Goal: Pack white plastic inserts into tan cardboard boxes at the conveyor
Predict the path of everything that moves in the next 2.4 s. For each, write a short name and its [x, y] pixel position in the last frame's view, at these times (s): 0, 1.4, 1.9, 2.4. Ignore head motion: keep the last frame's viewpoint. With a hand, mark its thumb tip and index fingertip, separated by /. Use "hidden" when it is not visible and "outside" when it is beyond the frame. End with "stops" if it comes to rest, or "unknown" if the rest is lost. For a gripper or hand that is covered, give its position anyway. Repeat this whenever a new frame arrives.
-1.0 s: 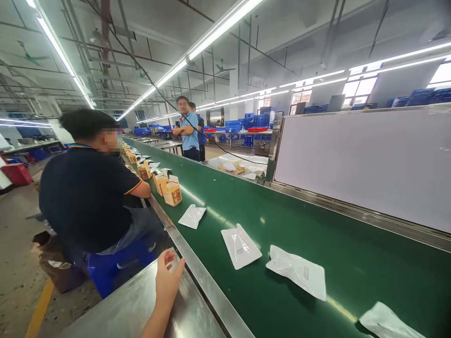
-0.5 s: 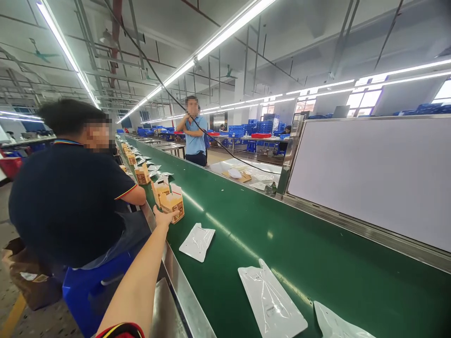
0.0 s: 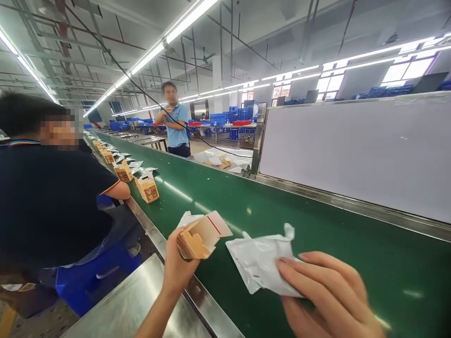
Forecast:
tan cardboard box: [147, 189] [147, 189] [161, 200] [218, 251]
left hand: [196, 250]/[183, 228] [162, 274]/[153, 266] [166, 205]/[147, 202] [211, 257]/[197, 234]

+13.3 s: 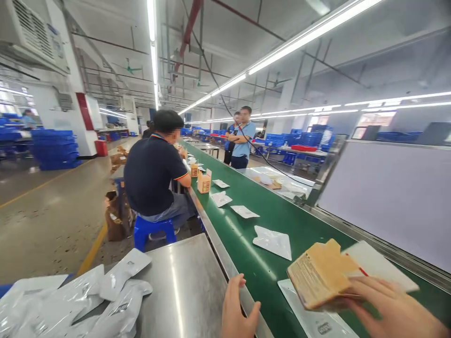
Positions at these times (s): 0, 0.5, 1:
white plastic pouch: [317, 317] [317, 317] [331, 293]
left hand: [251, 305]/[243, 279] [250, 294]/[250, 290] [252, 301]/[255, 297]

